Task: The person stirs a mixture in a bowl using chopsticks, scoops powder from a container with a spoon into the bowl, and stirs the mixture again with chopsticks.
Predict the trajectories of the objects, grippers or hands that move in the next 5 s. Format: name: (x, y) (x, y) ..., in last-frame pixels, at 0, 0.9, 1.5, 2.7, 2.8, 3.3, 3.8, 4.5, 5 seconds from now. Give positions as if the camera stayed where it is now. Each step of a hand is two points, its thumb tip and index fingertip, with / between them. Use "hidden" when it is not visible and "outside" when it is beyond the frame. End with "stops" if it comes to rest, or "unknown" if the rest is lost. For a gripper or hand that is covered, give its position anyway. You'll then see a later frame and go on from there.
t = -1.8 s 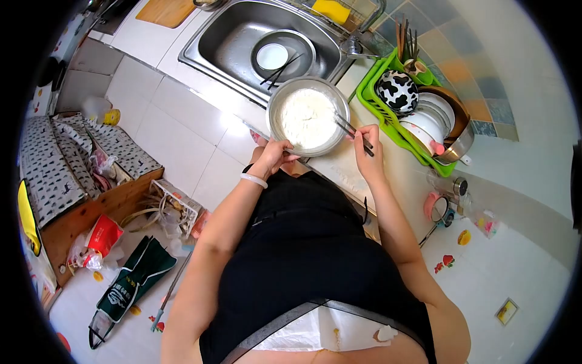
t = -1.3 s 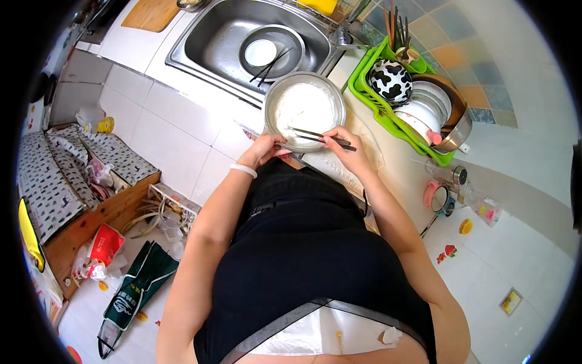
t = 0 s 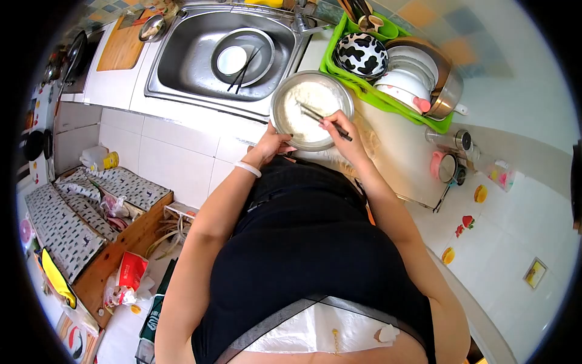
steel mixing bowl of batter: (312, 110) (313, 111) (312, 111) (312, 110) (311, 110) (312, 110) (312, 111) (312, 111) (278, 111)
pair of dark chopsticks: (325, 121) (364, 124) (363, 123) (361, 120) (351, 111) (356, 123) (355, 123) (323, 129) (301, 140)
left hand: (290, 136)/(281, 118) (282, 133)/(278, 118) (281, 132)/(277, 118) (280, 132)/(277, 117) (280, 132)/(277, 117) (280, 131)/(276, 117) (280, 132)/(277, 117) (289, 132)/(292, 128) (262, 148)/(268, 143)
right hand: (325, 123)/(327, 124) (362, 121)/(360, 123) (360, 119)/(360, 121) (354, 117)/(355, 119) (346, 107)/(348, 109) (351, 120)/(353, 121) (352, 118)/(352, 120) (319, 130)/(318, 128) (299, 139)/(297, 137)

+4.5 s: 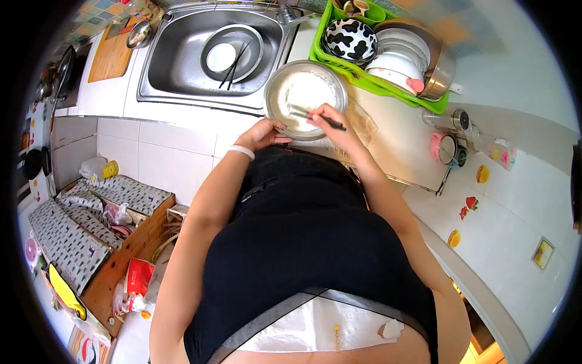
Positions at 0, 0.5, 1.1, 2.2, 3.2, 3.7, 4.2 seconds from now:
steel mixing bowl of batter: (306, 100) (272, 103) (148, 155) (62, 177) (41, 155) (44, 129) (50, 106)
pair of dark chopsticks: (317, 117) (295, 130) (138, 163) (41, 172) (30, 160) (33, 132) (41, 109)
left hand: (284, 123)/(287, 119) (257, 141)/(264, 136) (157, 190)/(163, 183) (62, 192)/(65, 185) (40, 166)/(42, 161) (42, 138)/(43, 136) (47, 116)/(49, 115)
right hand: (313, 118)/(312, 116) (294, 129)/(292, 127) (142, 161)/(142, 160) (44, 173)/(45, 172) (32, 161)/(32, 161) (35, 132)/(35, 132) (42, 109)/(42, 108)

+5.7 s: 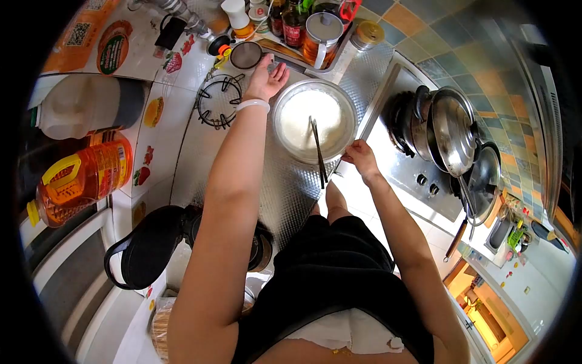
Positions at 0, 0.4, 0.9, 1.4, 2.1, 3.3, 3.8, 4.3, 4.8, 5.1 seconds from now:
seasoning jar with hinged metal lid: (248, 57) (250, 80) (307, 175) (324, 197) (315, 186) (299, 188) (298, 184) (279, 179) (253, 129) (259, 81)
small white seasoning spoon: hidden hidden (320, 183) (341, 205) (333, 197) (316, 198) (315, 190) (317, 175) hidden hidden
left hand: (267, 54)/(271, 58) (254, 91)/(262, 99) (294, 209)/(298, 208) (310, 230)/(311, 222) (303, 218)/(305, 216) (291, 218)/(293, 211) (291, 215)/(292, 209) (275, 208)/(279, 210) (247, 153)/(258, 163) (250, 95)/(262, 106)
right hand: (346, 145)/(346, 147) (373, 157)/(373, 168) (331, 197)/(334, 182) (339, 209)/(345, 196) (346, 206)/(349, 201) (326, 203)/(331, 199) (334, 193)/(336, 192) (337, 180)/(335, 179) (335, 168)/(332, 156) (348, 162)/(341, 151)

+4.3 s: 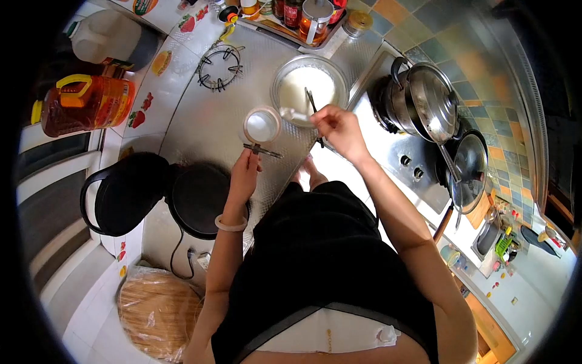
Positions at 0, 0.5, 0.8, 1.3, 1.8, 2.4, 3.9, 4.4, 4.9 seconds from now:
steel mixing bowl of batter: (310, 91) (310, 91) (310, 91) (310, 91) (311, 90) (333, 133) (437, 249) (450, 269) (456, 281)
pair of dark chopsticks: (314, 109) (314, 109) (314, 109) (314, 109) (322, 96) (376, 180) (453, 290) (455, 307) (461, 307)
seasoning jar with hinged metal lid: (262, 126) (246, 80) (257, 48) (261, 39) stops
left hand: (255, 155)/(258, 159) (236, 99)/(245, 111) (247, 57)/(256, 69) (257, 53)/(249, 58) (298, 120)/(303, 116) (308, 166)/(315, 161) (416, 261)/(418, 248) (436, 277)/(436, 268) (445, 288)/(444, 282)
right hand: (315, 121)/(313, 121) (315, 116)/(313, 105) (328, 115)/(323, 104) (328, 137)/(320, 111) (323, 103)/(319, 98) (371, 179)/(370, 177) (449, 285)/(448, 283) (455, 302)/(451, 302) (458, 303)/(456, 301)

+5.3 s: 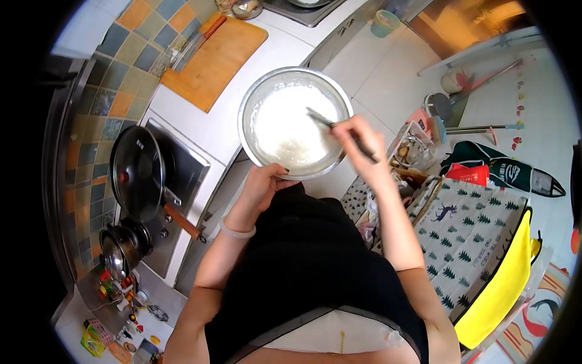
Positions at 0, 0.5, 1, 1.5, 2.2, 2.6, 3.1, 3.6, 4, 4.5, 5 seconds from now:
steel mixing bowl of batter: (296, 123) (292, 47) (269, 12) (261, 5) (328, 14) (374, 26) (371, 9) (343, 1) (315, 21) (308, 20) (309, 21)
pair of dark chopsticks: (343, 135) (331, 35) outside outside outside outside outside outside outside outside outside
left hand: (282, 168)/(290, 154) (278, 77)/(286, 73) (265, 34)/(269, 34) (281, 20)/(281, 20) (368, 24)/(354, 27) (411, 36)/(396, 36) (406, 17)/(392, 19) (376, 6)/(368, 7) (342, 26)/(336, 29) (335, 28)/(321, 38) (336, 28)/(331, 32)
right hand: (339, 131)/(339, 132) (329, 34)/(329, 34) outside outside outside (394, 4)/(393, 2) outside outside outside outside outside

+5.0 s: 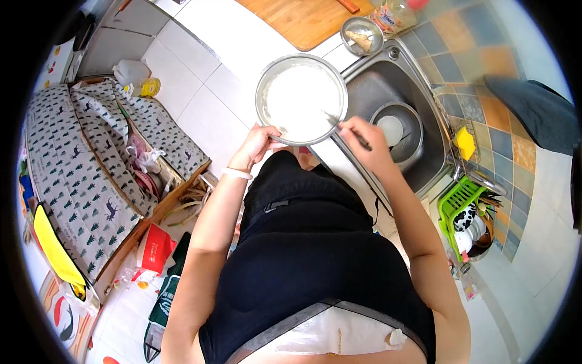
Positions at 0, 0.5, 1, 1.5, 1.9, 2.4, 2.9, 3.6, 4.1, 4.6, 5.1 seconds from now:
steel mixing bowl of batter: (301, 99) (305, 99) (304, 100) (304, 98) (302, 99) (306, 105) (302, 103) (279, 103) (279, 97) (282, 102) (285, 104)
pair of dark chopsticks: (348, 131) (342, 132) (341, 110) (363, 109) (349, 135) (357, 140) (310, 156) (337, 138) (321, 141) (326, 139) (343, 130)
left hand: (278, 130)/(281, 125) (290, 131)/(295, 130) (269, 117)/(268, 99) (277, 123)/(283, 120) (278, 135)/(284, 129) (285, 146)/(292, 140) (283, 149)/(290, 145) (267, 147)/(274, 142) (269, 143)/(273, 134) (272, 146)/(274, 135) (273, 150)/(276, 139)
right hand: (342, 131)/(342, 128) (342, 132)/(342, 129) (340, 107)/(345, 107) (364, 113)/(359, 104) (350, 139)/(345, 130) (352, 147)/(350, 137) (313, 161)/(306, 154) (338, 137)/(331, 126) (336, 134)/(322, 126) (335, 135)/(321, 128) (342, 124)/(329, 118)

